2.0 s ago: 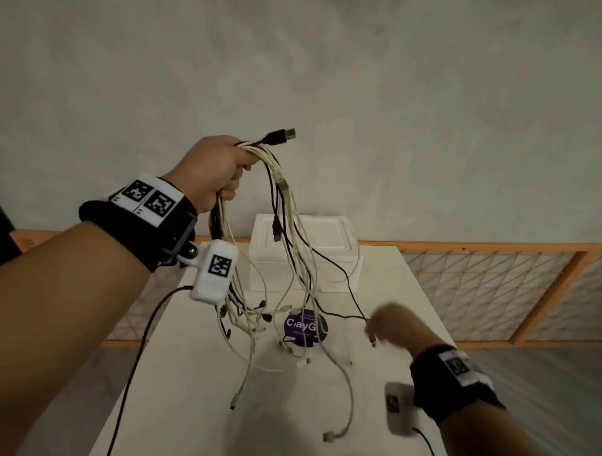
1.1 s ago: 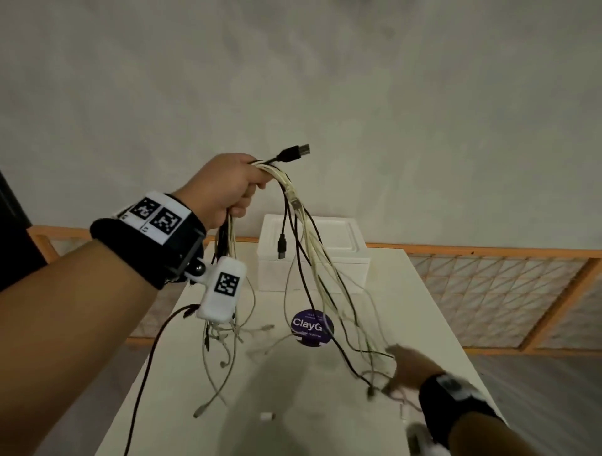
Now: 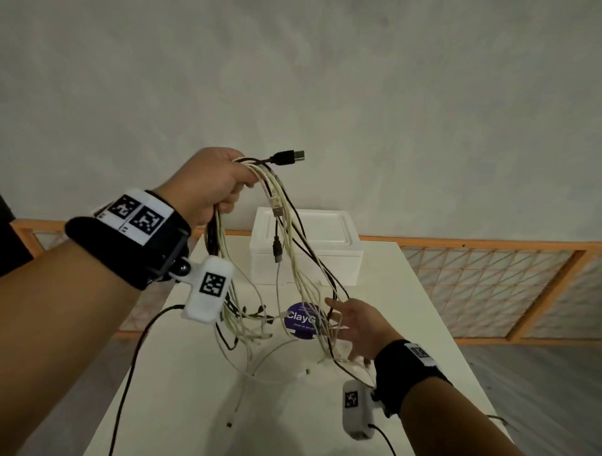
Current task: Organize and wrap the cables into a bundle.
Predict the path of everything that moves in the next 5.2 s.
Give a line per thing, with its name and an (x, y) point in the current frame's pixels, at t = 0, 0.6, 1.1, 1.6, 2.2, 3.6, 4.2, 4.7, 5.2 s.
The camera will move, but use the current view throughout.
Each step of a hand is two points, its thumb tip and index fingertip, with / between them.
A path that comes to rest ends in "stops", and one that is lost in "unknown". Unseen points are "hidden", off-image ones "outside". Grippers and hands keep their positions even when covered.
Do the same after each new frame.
bundle of black and white cables: (277, 207) (273, 189) (273, 184) (303, 254) (282, 253) (266, 316) (273, 304) (259, 312) (261, 302)
left hand: (256, 178)/(248, 178) (251, 150)/(243, 153) (238, 143)/(232, 147) (303, 227)/(303, 232) (285, 269)/(286, 240) (256, 315)/(249, 320) (264, 308)/(259, 269) (252, 276)/(272, 282) (224, 256)/(247, 257)
right hand: (337, 307)/(321, 306) (353, 269)/(356, 265) (349, 379)/(351, 377) (315, 237)/(306, 180) (293, 253)/(302, 259) (264, 314)/(280, 322) (264, 306)/(278, 316) (257, 309)/(258, 306) (259, 308)/(243, 306)

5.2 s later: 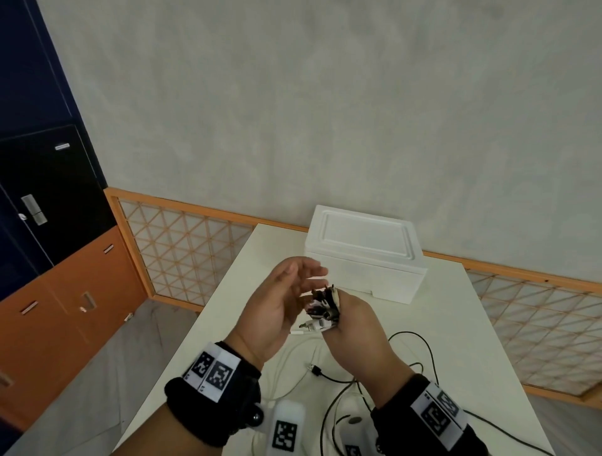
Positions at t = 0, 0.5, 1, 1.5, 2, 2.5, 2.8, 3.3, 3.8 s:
bundle of black and white cables: (324, 312) (329, 299) (335, 293) (328, 290) (332, 291) (329, 289) (312, 303) (326, 312) (318, 339)
left hand: (295, 259)/(317, 263) (319, 310)/(313, 300) (313, 306)/(316, 292) (320, 297)/(321, 302) (329, 299)/(335, 296) (305, 286)/(310, 286) (300, 255)/(331, 269) (333, 328)/(346, 293) (343, 308)/(340, 309)
right hand: (320, 317)/(306, 313) (309, 304)/(316, 305) (317, 296)/(324, 302) (315, 304)/(316, 299) (320, 299)/(325, 301) (314, 288)/(322, 288) (301, 304)/(297, 289) (288, 284)/(302, 268) (309, 256)/(302, 240)

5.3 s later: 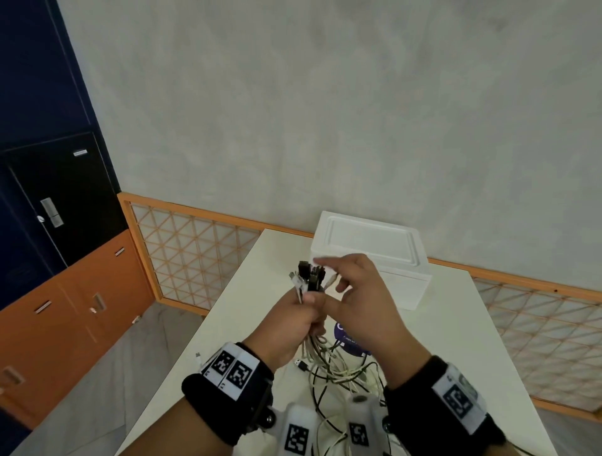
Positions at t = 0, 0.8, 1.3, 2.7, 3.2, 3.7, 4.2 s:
bundle of black and white cables: (322, 348) (322, 340) (318, 340) (329, 313) (343, 336) (299, 260) (306, 278)
left hand: (328, 306)/(329, 304) (339, 311)/(349, 313) (321, 320)/(343, 311) (326, 204)/(309, 229) (351, 248)/(339, 264) (295, 204)/(289, 218) (272, 227)/(265, 232)
right hand: (304, 293)/(312, 258) (309, 267)/(301, 270) (303, 288)/(293, 271) (300, 252)/(298, 259) (311, 283)/(328, 287) (304, 262)/(316, 273) (317, 287)/(334, 309)

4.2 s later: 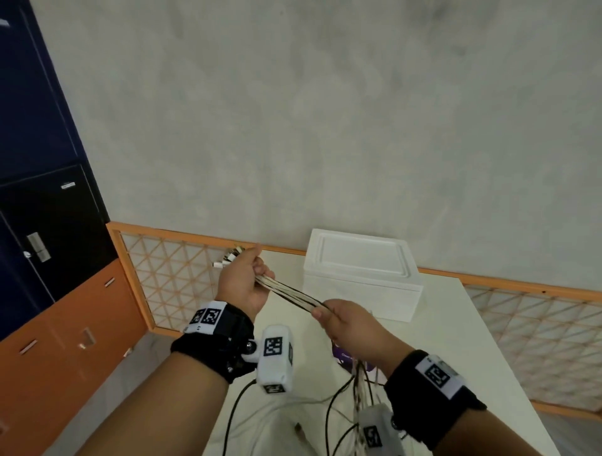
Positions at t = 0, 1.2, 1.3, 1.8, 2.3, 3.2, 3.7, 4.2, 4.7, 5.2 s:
bundle of black and white cables: (299, 298) (334, 284) (337, 295) (345, 288) (341, 276) (322, 267) (330, 269) (345, 278) (349, 295) (300, 324)
left hand: (263, 250)/(256, 255) (326, 316)/(327, 271) (336, 314)/(352, 258) (318, 274)/(309, 279) (297, 243)/(294, 248) (256, 200)/(258, 200) (254, 201)/(256, 203) (243, 218)/(246, 219) (327, 289)/(327, 300) (305, 330)/(317, 303)
right hand: (310, 307)/(328, 328) (344, 293)/(353, 303) (336, 291)/(339, 302) (356, 318)/(362, 332) (355, 327)/(358, 334) (381, 380)/(397, 390) (452, 412)/(469, 419) (526, 402)/(533, 408) (348, 291)/(350, 261) (302, 313)/(317, 328)

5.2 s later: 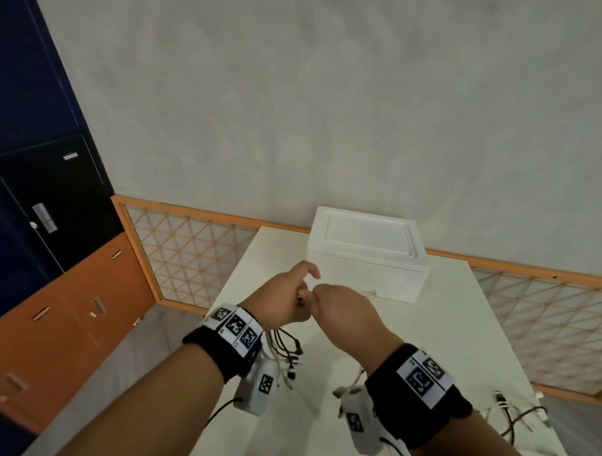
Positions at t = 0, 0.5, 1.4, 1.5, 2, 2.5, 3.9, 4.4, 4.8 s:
bundle of black and white cables: (301, 301) (295, 312) (291, 330) (289, 325) (310, 325) (284, 311) (284, 315) (284, 326) (277, 317)
left hand: (307, 307)/(320, 281) (260, 305)/(255, 313) (289, 328)/(287, 332) (288, 326)/(284, 330) (283, 319)/(281, 326) (270, 278)/(291, 290) (276, 285)/(301, 298) (278, 286)/(296, 305) (266, 270)/(295, 289)
right hand: (303, 290)/(319, 306) (326, 303)/(337, 334) (277, 328)/(287, 335) (283, 322)/(292, 343) (297, 326)/(307, 332) (294, 316)/(302, 330) (294, 318)/(292, 308) (286, 318)/(282, 306) (276, 316)/(277, 307)

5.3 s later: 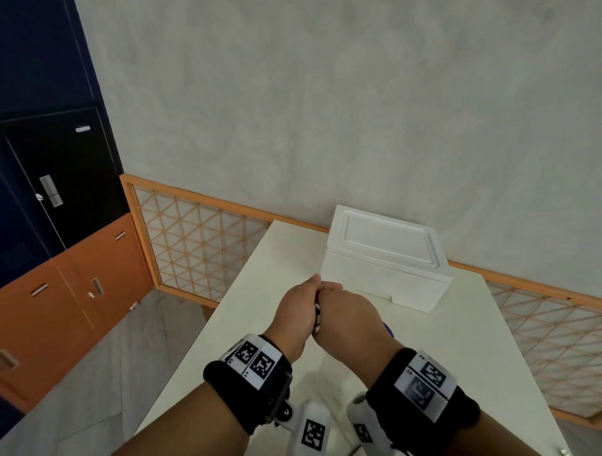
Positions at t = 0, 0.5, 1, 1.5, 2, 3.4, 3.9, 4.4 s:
bundle of black and white cables: (317, 316) (319, 321) (343, 351) (315, 309) (334, 362) (314, 308) (317, 349) (323, 354)
left hand: (313, 274)/(342, 287) (313, 271)/(313, 305) (306, 281)/(301, 310) (306, 269)/(319, 282) (309, 276)/(296, 293) (332, 284)/(327, 311) (317, 275)/(310, 305) (317, 309)/(318, 298)
right hand: (317, 309)/(311, 300) (325, 308)/(326, 319) (302, 327)/(308, 331) (307, 311)/(318, 329) (301, 319)/(302, 334) (310, 318)/(306, 337) (331, 307)/(326, 276) (273, 298)/(274, 281)

